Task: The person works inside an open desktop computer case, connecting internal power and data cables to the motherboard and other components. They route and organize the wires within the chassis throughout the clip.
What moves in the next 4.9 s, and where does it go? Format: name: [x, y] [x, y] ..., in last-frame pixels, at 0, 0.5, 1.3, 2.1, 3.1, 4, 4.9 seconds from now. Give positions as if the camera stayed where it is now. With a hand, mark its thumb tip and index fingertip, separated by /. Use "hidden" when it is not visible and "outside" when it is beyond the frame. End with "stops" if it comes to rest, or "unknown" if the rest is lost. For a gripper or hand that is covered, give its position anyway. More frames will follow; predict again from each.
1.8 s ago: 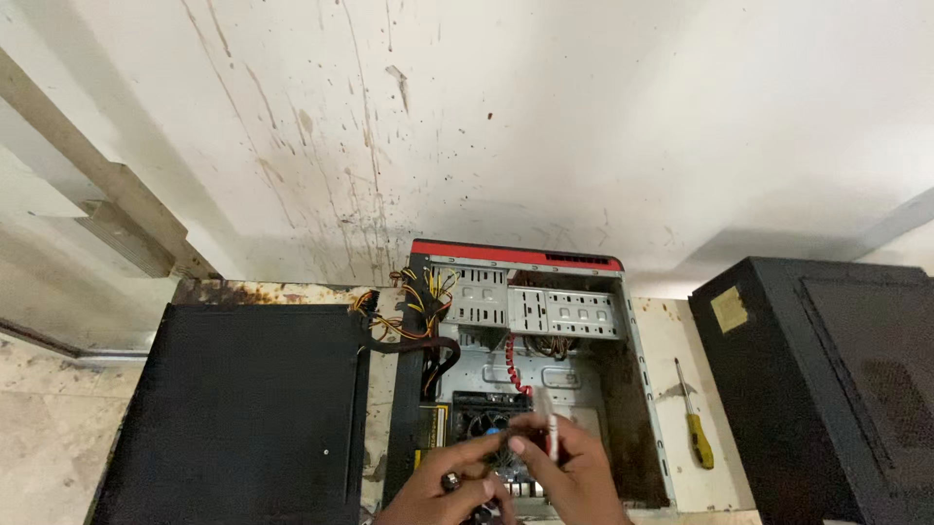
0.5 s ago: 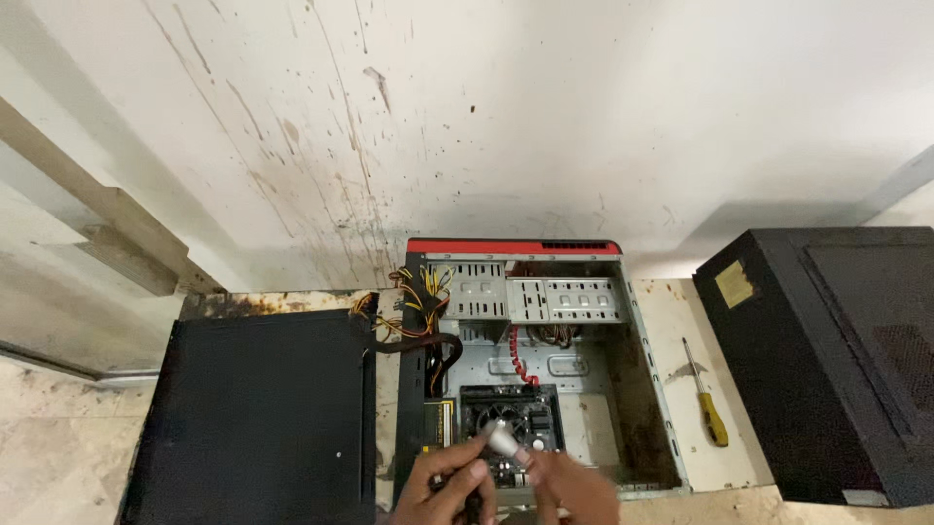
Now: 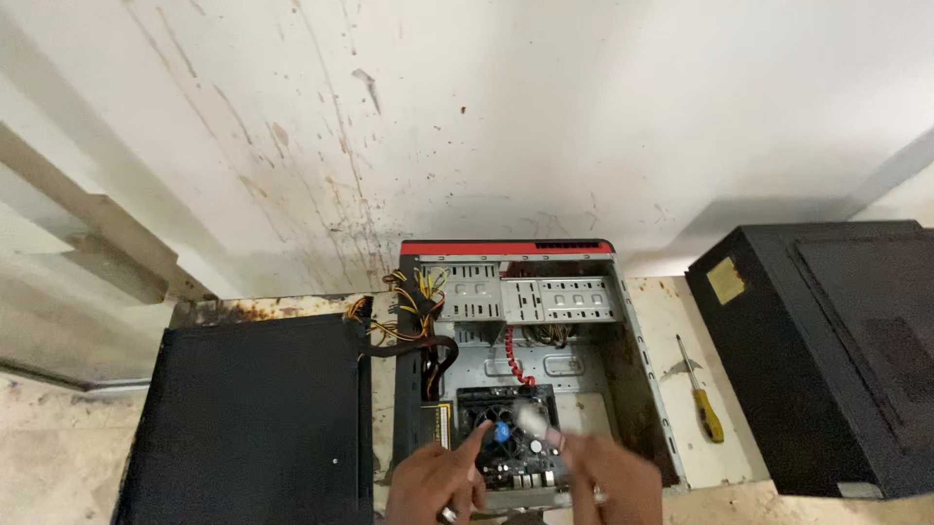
red and white toothbrush: [556, 439] [564, 440] [536, 486] [561, 513] [555, 455] [605, 414] [535, 457]
black SATA data cable: [460, 506] [455, 511] [447, 518] hidden [453, 495] [462, 484] [479, 452]
left hand: [500, 483]/[495, 428] [490, 484]/[485, 444] [487, 480]/[489, 455] [499, 484]/[510, 461] [483, 459]/[479, 442] [509, 462]/[514, 435] [503, 451]/[503, 430]
right hand: [561, 462]/[545, 452] [563, 451]/[547, 434] [542, 486]/[522, 476] [537, 499]/[552, 501] [555, 444]/[553, 453] [560, 410]/[556, 417] [508, 451]/[510, 435]

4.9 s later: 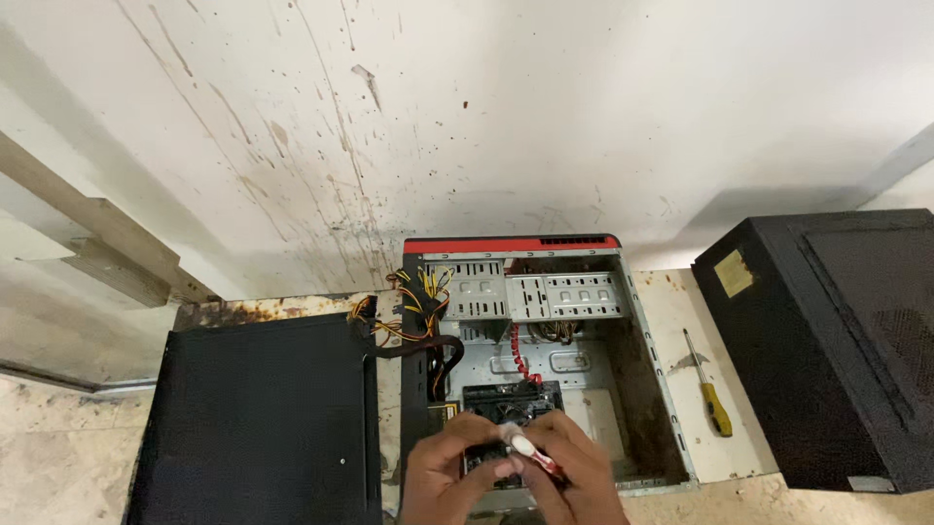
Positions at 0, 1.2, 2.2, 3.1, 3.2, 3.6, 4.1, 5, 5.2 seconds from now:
red and white toothbrush: [541, 459] [521, 472] [587, 441] [645, 432] [659, 387] [662, 381] [682, 402] stops
black SATA data cable: [485, 455] [483, 468] [578, 446] [653, 442] [653, 449] [524, 436] [642, 435] [543, 371] [543, 374]
left hand: [508, 453]/[508, 433] [487, 451]/[484, 424] [561, 423]/[564, 409] [642, 432]/[643, 435] [636, 443]/[628, 432] [533, 447]/[495, 420] [624, 442]/[610, 432] [534, 450]/[520, 442] [535, 450]/[520, 441]
right hand: [514, 454]/[515, 437] [525, 465]/[511, 489] [604, 439]/[590, 466] [673, 434]/[667, 456] [675, 404]/[664, 404] [668, 389]/[664, 364] [666, 439]/[631, 432] [541, 375]/[533, 375] [539, 382]/[534, 382]

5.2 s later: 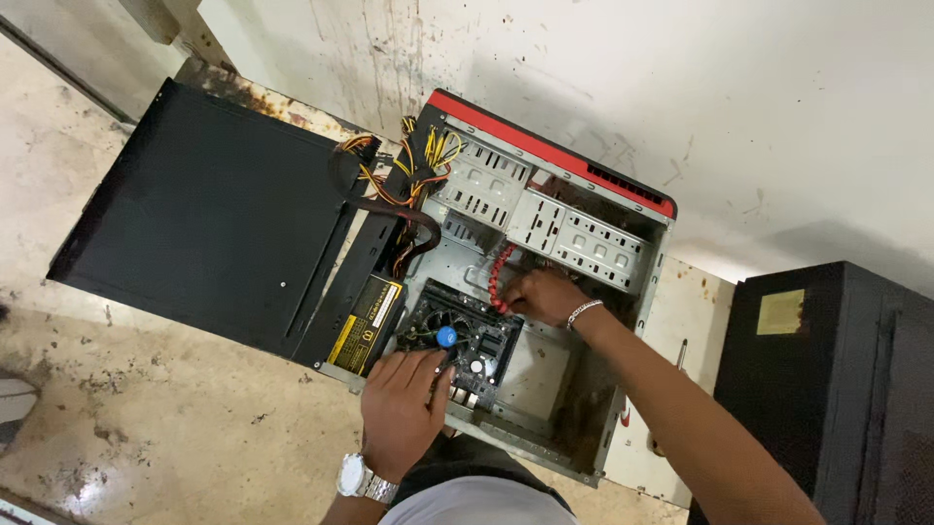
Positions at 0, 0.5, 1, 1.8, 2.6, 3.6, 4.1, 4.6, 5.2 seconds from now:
black SATA data cable: [515, 306] [511, 304] [509, 300] [514, 304] [510, 303] [558, 342] [498, 346] [495, 346] [503, 347]
left hand: [454, 369]/[445, 354] [456, 368]/[445, 354] [454, 369]/[444, 354] [455, 370]/[446, 355] [454, 370]/[445, 356] [533, 400]/[517, 399] [482, 378]/[482, 397] [483, 390]/[487, 396] [486, 392]/[492, 400]
right hand: [507, 312]/[503, 310] [504, 310]/[505, 310] [504, 308]/[504, 300] [510, 305]/[513, 310] [510, 305]/[506, 306] [558, 310]/[552, 320] [511, 324]/[507, 331] stops

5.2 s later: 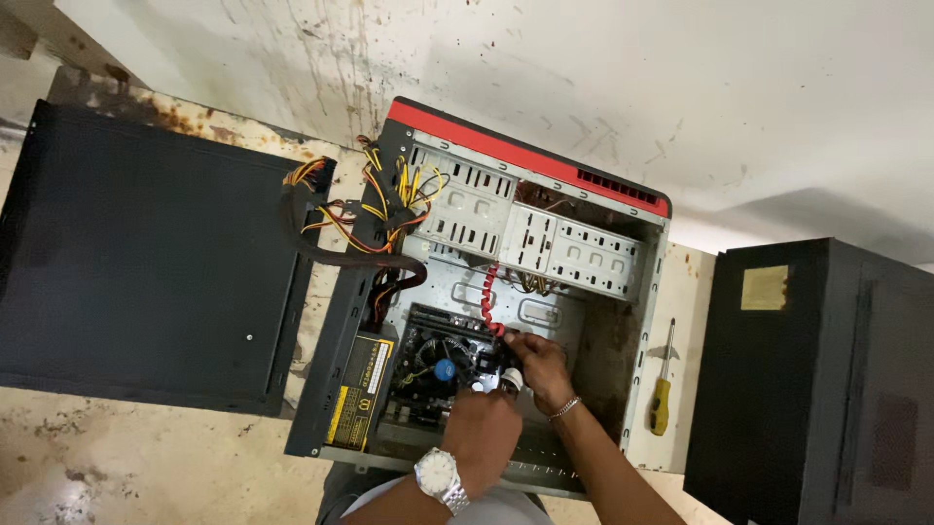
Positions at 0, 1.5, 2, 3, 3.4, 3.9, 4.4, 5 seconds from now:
black SATA data cable: [502, 365] [499, 365] [568, 373] [585, 422] [563, 363] [538, 374] [536, 385] [526, 377]
left hand: [493, 418]/[499, 424] [495, 431]/[495, 445] [541, 422]/[524, 385] [585, 411]/[578, 439] [492, 386]/[482, 381] [431, 390]/[430, 359] stops
right hand: [505, 338]/[505, 344] [503, 331]/[504, 347] [580, 339]/[571, 356] [565, 482]/[568, 461] [560, 359]/[551, 355] [513, 334]/[521, 339] [504, 339]/[509, 342] [500, 335]/[502, 340]

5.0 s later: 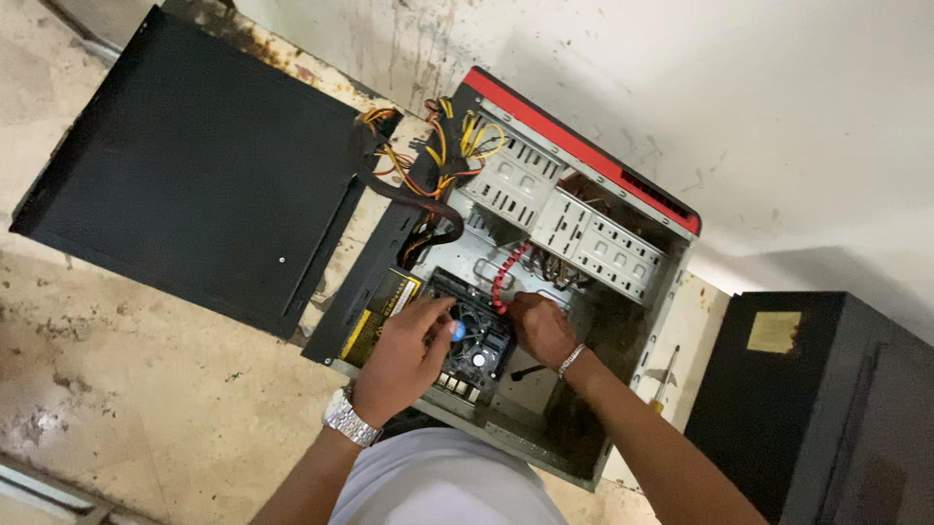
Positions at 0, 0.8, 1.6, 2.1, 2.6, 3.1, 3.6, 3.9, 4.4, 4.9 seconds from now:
black SATA data cable: [528, 359] [525, 323] [528, 346] [540, 306] [539, 308] [532, 295] stops
black sleeved motherboard power cable: [406, 198] [406, 198] [406, 198] [406, 198] [406, 198] [406, 198] [406, 198] [406, 198] [413, 196] [479, 360]
left hand: [450, 322]/[456, 301] [445, 328]/[456, 303] [450, 330]/[459, 303] [455, 341]/[464, 315] [517, 329]/[511, 320] [507, 332]/[498, 315] [484, 330]/[494, 309] [425, 239]/[421, 247] [399, 165]/[362, 138] [497, 382]/[521, 363]
right hand: [511, 316]/[512, 321] [518, 316]/[523, 318] [514, 314]/[520, 318] [556, 329]/[558, 325] [546, 317]/[545, 291] [548, 273]/[552, 273] [561, 302]/[553, 291] [590, 342]/[585, 325] [578, 395]/[565, 380] [596, 428]/[658, 366]

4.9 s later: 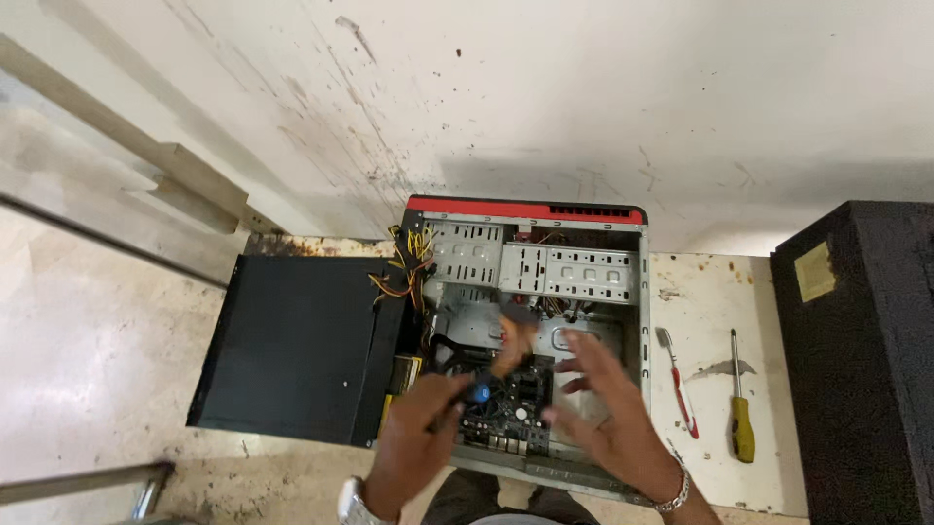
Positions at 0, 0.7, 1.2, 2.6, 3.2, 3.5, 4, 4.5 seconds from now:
black sleeved motherboard power cable: [455, 394] [508, 438] [475, 299] [485, 374] [488, 309] [488, 321] [511, 302] [496, 305]
left hand: [455, 402]/[466, 381] [525, 454]/[532, 429] [454, 326]/[460, 324] [502, 380]/[463, 395] [470, 331]/[478, 338] [468, 344]/[479, 335] [476, 322]/[476, 330] [460, 301]/[444, 329]
right hand: [547, 414]/[565, 340] [565, 425]/[555, 400] [599, 341]/[595, 336] [485, 296]/[490, 293] [530, 339]/[508, 312] [563, 312]/[551, 296] [582, 323]/[574, 300] [539, 320]/[543, 319]

